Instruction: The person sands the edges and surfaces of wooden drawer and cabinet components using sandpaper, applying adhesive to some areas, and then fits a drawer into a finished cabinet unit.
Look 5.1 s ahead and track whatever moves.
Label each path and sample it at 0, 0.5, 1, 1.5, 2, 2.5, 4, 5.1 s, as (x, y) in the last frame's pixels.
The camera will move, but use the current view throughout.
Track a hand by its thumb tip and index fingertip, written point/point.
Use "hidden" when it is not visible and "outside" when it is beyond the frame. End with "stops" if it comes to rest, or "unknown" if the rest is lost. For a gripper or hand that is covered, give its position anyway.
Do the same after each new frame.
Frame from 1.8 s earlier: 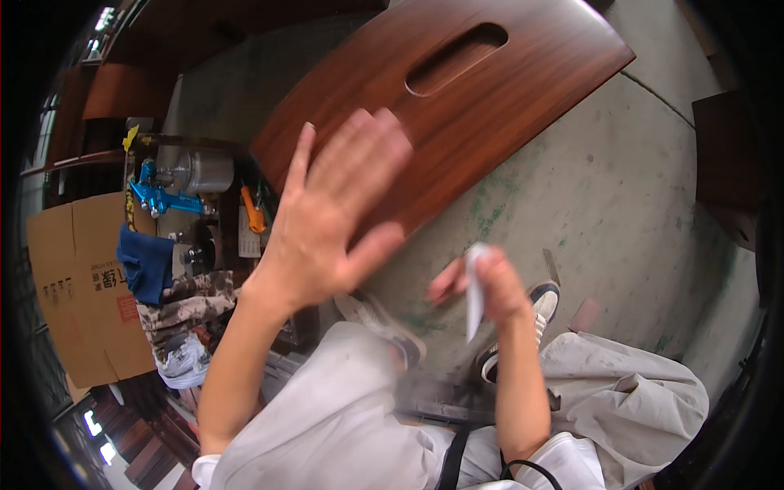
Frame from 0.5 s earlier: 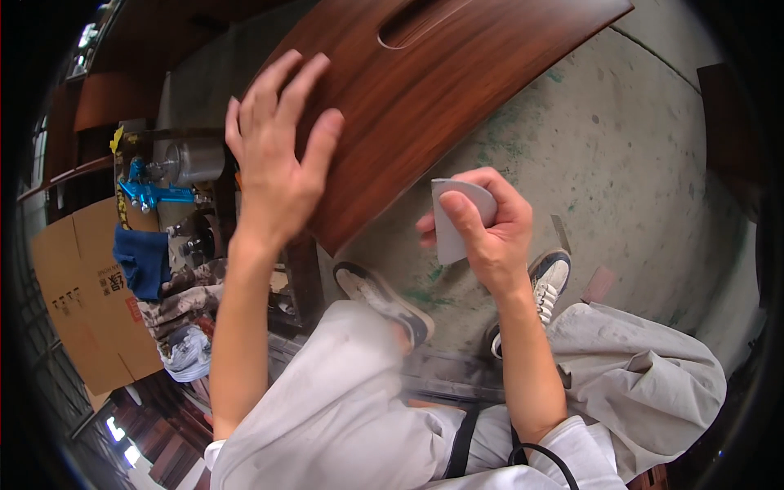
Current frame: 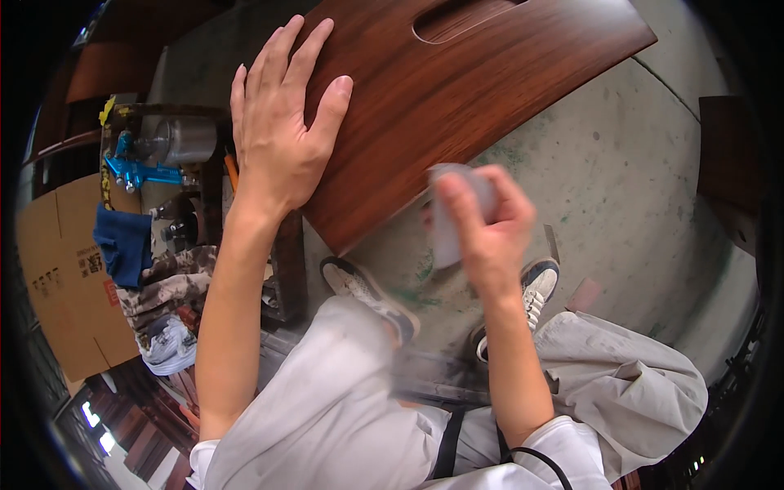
light gray half-round sandpaper: (456, 214) (455, 222) (581, 204) (499, 241) (451, 210) (430, 206) (442, 212) (478, 289)
left hand: (346, 85)/(330, 27) (347, 88)/(330, 27) (353, 83)/(335, 24) (398, 203)/(426, 141) (373, 179)/(401, 106) (375, 113)/(368, 40) (379, 115)/(368, 42) (378, 206)/(419, 154)
right hand: (434, 181)/(437, 189) (439, 186)/(441, 191) (594, 131)/(571, 135) (495, 201)/(487, 200) (450, 190)/(443, 179) (429, 188)/(426, 179) (428, 184)/(431, 190) (458, 289)/(467, 280)

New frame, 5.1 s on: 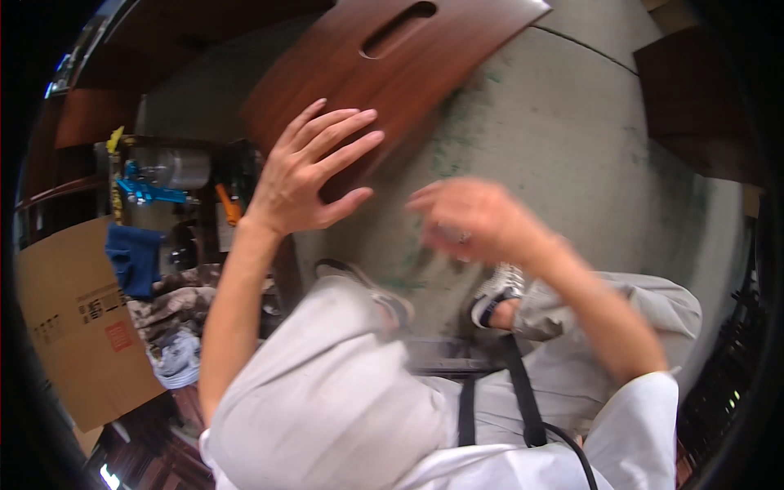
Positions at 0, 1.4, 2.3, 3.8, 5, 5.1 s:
reddish-brown wooden drawer: (380, 80) (410, 69) (412, 102) (430, 79) (334, 84) (334, 84)
light gray half-round sandpaper: (451, 233) (530, 209) stops
yellow utility knife: hidden hidden hidden (255, 229) (565, 28) outside
left hand: (358, 180)/(382, 132) (418, 172)/(418, 154) (449, 215)/(448, 198) (239, 259)/(228, 236) (273, 179)/(246, 151) (282, 182)/(276, 168)
right hand: (436, 239)/(441, 227) (564, 7)/(563, 14) (505, 80)/(498, 60) (488, 35)/(474, 21) (533, 13)/(529, 47) outside

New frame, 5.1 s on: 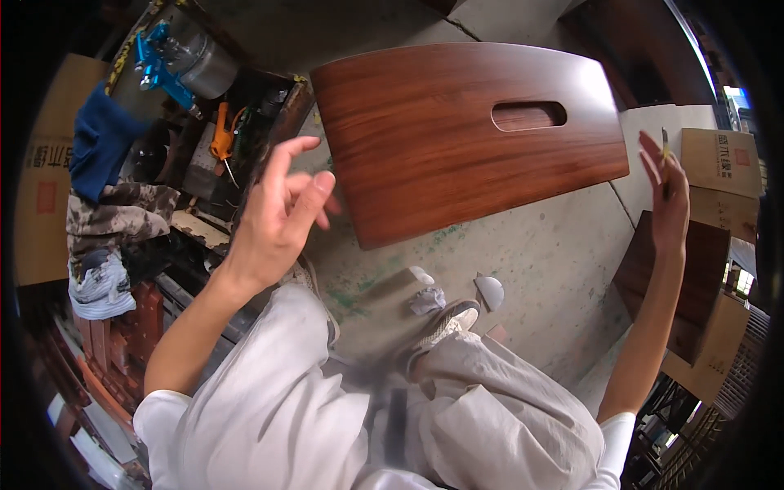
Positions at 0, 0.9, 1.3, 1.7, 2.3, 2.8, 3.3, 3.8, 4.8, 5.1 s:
reddish-brown wooden drawer: (466, 135) (483, 153) (469, 138) stops
yellow utility knife: (665, 149) (659, 223) (650, 265) (534, 253) (520, 256) (522, 233) (523, 227) (526, 228) (522, 228) (505, 227)
left hand: (330, 177)/(318, 146) (391, 80)/(401, 64) (403, 127)/(411, 79) (396, 153)/(420, 126) (428, 239)/(427, 206) (388, 171)/(413, 206) (400, 203)/(416, 209) (405, 211)/(413, 208) (408, 196)/(418, 203) (406, 201)/(413, 197)
right hand: (668, 162)/(649, 158) (647, 292)/(639, 292) (661, 272)/(651, 251) (505, 236)/(483, 211) (479, 245)/(449, 215) (469, 231)/(432, 205) (467, 231)/(428, 205) (467, 231)/(425, 204) (468, 218)/(435, 193) (463, 219)/(435, 194)

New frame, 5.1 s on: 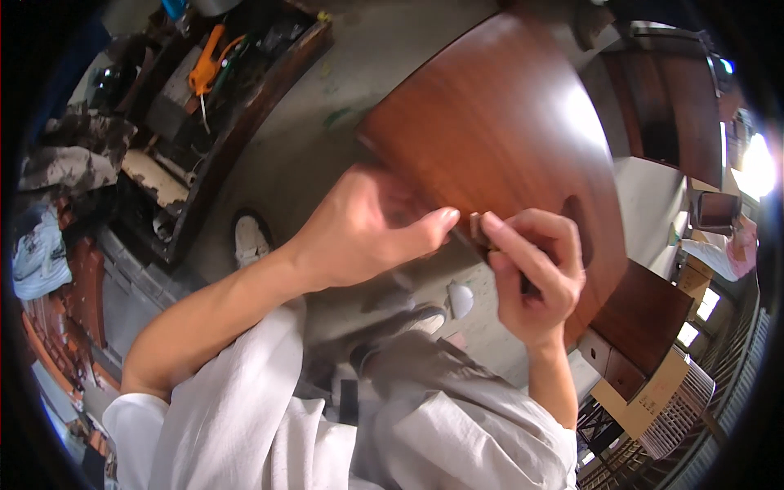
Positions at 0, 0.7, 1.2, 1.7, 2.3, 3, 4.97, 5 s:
yellow utility knife: (500, 243) (525, 249) (531, 245) (504, 226) (501, 225) (493, 225) (496, 234) (495, 233)
left hand: (445, 215)/(447, 207) (444, 203)/(438, 213) (428, 131)/(436, 157) (441, 139)/(444, 164) (450, 137)/(450, 163) stops
right hand: (497, 249)/(489, 221) (495, 242)/(502, 207) (516, 248)/(512, 232) (494, 252)/(479, 224) (496, 254)/(479, 224) (495, 253)/(472, 225) stops

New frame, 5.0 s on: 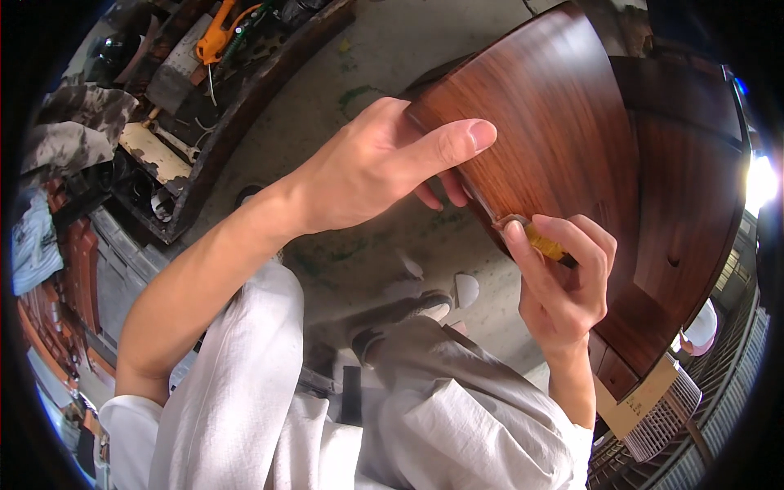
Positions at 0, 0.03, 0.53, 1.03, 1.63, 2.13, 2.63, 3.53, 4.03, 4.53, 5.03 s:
yellow utility knife: (541, 241) (541, 241) (540, 236) (543, 236) (498, 347) (462, 291) (445, 276) stops
pinkish-brown sandpaper sheet: (457, 328) (457, 328) (457, 328) (457, 328) (457, 328) (457, 328) (457, 328) (457, 328) (457, 332) (559, 371) (513, 269)
left hand: (499, 136)/(485, 159) (500, 137)/(485, 159) (494, 133)/(481, 157) (489, 131)/(482, 158) (489, 223)/(478, 218) (195, 190)/(210, 164) (206, 100)/(211, 82) (186, 77)/(188, 66) (257, 102)/(281, 67) (480, 368)/(507, 326) (488, 237)/(458, 258)
right hand: (517, 252)/(505, 229) (517, 253)/(506, 229) (517, 252)/(506, 223) (517, 252)/(507, 221) (508, 325)/(496, 325) (470, 285)/(470, 281) (458, 353)/(448, 356) (432, 331)/(442, 335) (440, 324)/(458, 325) (497, 357)/(491, 333) (612, 214)/(614, 209)

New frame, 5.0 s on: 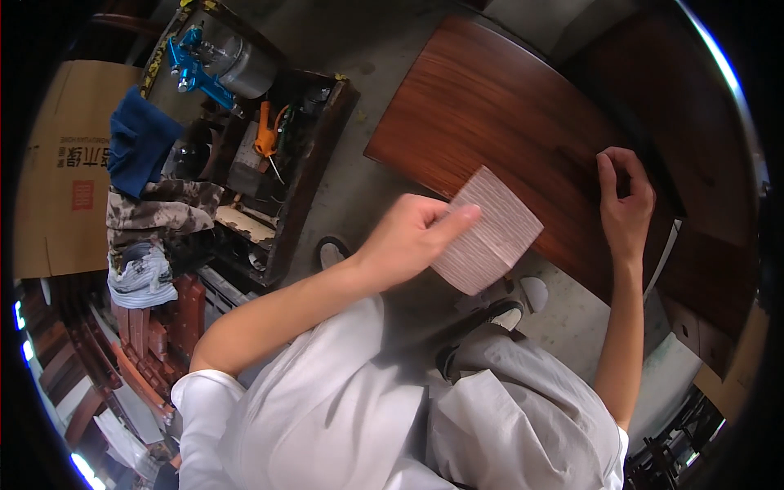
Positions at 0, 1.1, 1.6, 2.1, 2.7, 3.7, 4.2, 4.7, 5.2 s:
pinkish-brown sandpaper sheet: (486, 230) (382, 178) (393, 253) (385, 262) (385, 262) hidden hidden hidden hidden
dark gray folded sandpaper: (244, 180) (244, 180) (244, 180) (244, 180) hidden (417, 188) (482, 238) (432, 214) (283, 129)
left hand: (473, 216)/(466, 243) (358, 164)/(374, 185) (376, 247)/(373, 250) (317, 221)/(317, 207) (252, 181)/(241, 162) (406, 190)/(420, 169) (461, 227)/(491, 228) (432, 211)/(443, 206) (295, 130)/(292, 118)
right hand: (604, 158)/(606, 153) (600, 159)/(604, 156) (590, 200)/(587, 195) (516, 312)/(516, 311) (512, 311)/(512, 309) (611, 130)/(612, 122) (591, 137)/(598, 129) (597, 138)/(605, 130) (600, 128)/(605, 120)

